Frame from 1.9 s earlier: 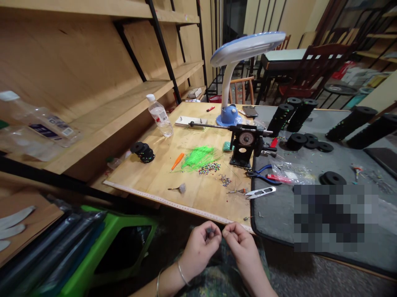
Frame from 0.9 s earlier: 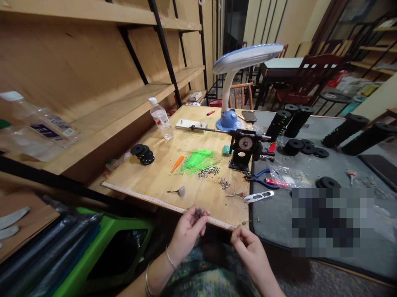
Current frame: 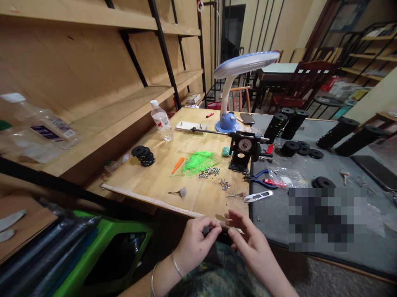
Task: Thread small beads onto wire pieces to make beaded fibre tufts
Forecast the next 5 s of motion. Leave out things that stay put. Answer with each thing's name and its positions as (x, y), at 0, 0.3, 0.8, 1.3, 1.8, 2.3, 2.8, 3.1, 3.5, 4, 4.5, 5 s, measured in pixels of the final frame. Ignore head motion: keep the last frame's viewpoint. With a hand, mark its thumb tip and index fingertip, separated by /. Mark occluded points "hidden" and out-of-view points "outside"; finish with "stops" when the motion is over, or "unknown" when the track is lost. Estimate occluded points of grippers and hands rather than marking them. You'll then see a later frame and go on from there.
small grey wire tuft with pale stem: (207, 230) (205, 230) (207, 207) (209, 193) (210, 198) stops
grey wire tuft with dark stem: (181, 192) (181, 192) (181, 192) (181, 192) (182, 190) (211, 232) (215, 237) (216, 237) (212, 236) stops
thin line with small beads: (225, 230) (218, 229) (231, 226) (233, 227) (231, 228) (222, 238) (222, 238) (223, 238) (222, 241) (221, 247) stops
left hand: (220, 227)/(221, 235) (216, 227)/(218, 235) (208, 205)/(212, 204) (207, 196)/(208, 179) (178, 195)/(183, 188) (218, 240)/(215, 239) (223, 244)/(219, 247) (224, 245)/(218, 246) (222, 241)/(217, 245) (219, 238)/(215, 241) stops
right hand: (228, 228)/(227, 212) (215, 233)/(213, 231) (228, 227)/(230, 237) (232, 228)/(232, 237) (229, 229)/(228, 238) (222, 235)/(222, 244) (220, 236)/(220, 243) (222, 235)/(223, 244) (223, 237)/(225, 247) (219, 242)/(223, 255) (219, 241)/(223, 253) (220, 238)/(223, 250)

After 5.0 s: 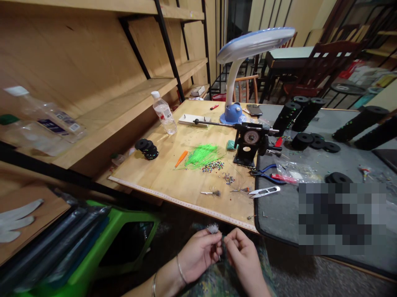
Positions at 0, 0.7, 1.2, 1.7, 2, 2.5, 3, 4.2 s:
left hand: (224, 234)/(219, 236) (222, 233)/(219, 235) (223, 234)/(219, 236) (225, 237)/(220, 240) (227, 238)/(221, 242) (223, 231)/(218, 240) (225, 233)/(219, 240) (227, 241)/(223, 243)

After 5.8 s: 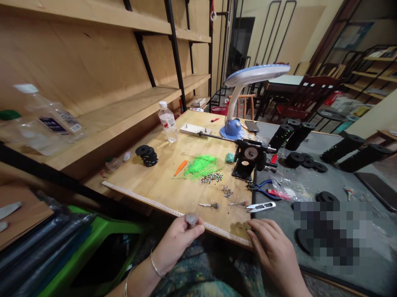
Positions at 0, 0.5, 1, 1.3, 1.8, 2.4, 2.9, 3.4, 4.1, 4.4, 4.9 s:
grey wire tuft with dark stem: (192, 219) (199, 223) (190, 190) stops
silver thread snips: (261, 207) (261, 207) (261, 207) (261, 207) (257, 208) (287, 232) (248, 244) (244, 245) (274, 215) stops
thin line with small beads: (248, 230) (215, 236) (229, 228) (232, 227) (235, 238) (232, 236) (235, 244) (236, 245) (223, 237) (212, 231) (206, 223)
left hand: (206, 225)/(202, 228) (212, 230)/(209, 232) (187, 194)/(191, 192) (236, 235)/(233, 227) (240, 232)/(232, 238) (235, 234)/(228, 240) (239, 244)/(230, 250) (241, 249)/(232, 253) (221, 236)/(218, 240) (210, 230)/(210, 236) (191, 239)/(195, 241)
right hand: (249, 233)/(244, 225) (215, 239)/(217, 253) (232, 227)/(228, 230) (234, 226)/(228, 227) (267, 210)/(260, 207) (283, 232)/(284, 235) (250, 249)/(252, 257) (246, 248)/(251, 263) (236, 237)/(232, 222) (213, 232)/(213, 238) (208, 223)/(207, 229)

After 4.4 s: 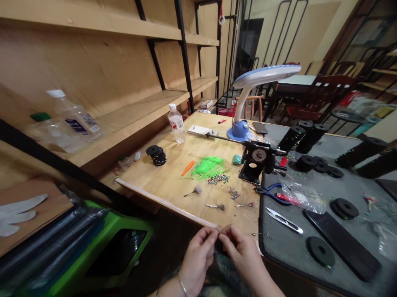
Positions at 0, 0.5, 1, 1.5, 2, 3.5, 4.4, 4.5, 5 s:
thin line with small beads: (219, 233) (213, 225) (209, 222) (207, 221) (210, 226) (242, 242) (241, 241) (239, 239) (238, 239)
left hand: (217, 232)/(216, 237) (198, 239)/(202, 241) (203, 255)/(211, 242) (201, 251)/(208, 236) (202, 252)/(208, 225) (205, 253)/(208, 227) (208, 251)/(211, 225) stops
right hand: (220, 234)/(219, 240) (215, 225)/(213, 230) (213, 221)/(212, 226) (209, 220)/(211, 224) (215, 224)/(214, 229) (248, 240)/(247, 245) (246, 239)/(244, 245) (244, 238)/(242, 244) (243, 238)/(239, 244)

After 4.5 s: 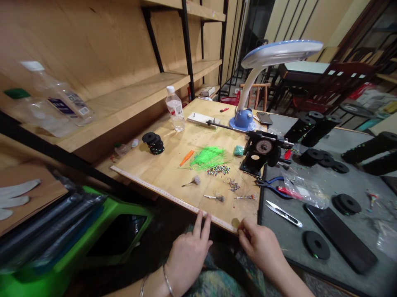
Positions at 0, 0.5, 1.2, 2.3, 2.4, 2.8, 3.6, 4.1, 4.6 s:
thin line with small beads: (238, 230) (236, 230) (248, 237) (253, 240) (255, 242) (267, 256) stops
left hand: (205, 241)/(209, 216) (205, 240)/(209, 217) (205, 239)/(208, 216) (207, 234)/(210, 217) (228, 240)/(232, 224) (269, 265)/(269, 255) (267, 261)/(265, 261) (270, 261)/(261, 262) (264, 262)/(256, 264)
right hand: (242, 229)/(240, 235) (241, 230)/(237, 235) (254, 235)/(250, 239) (260, 237)/(250, 229) (261, 240)/(250, 231) (268, 253)/(256, 230) (274, 257)/(275, 266) (272, 254)/(275, 267) (276, 253)/(279, 265)

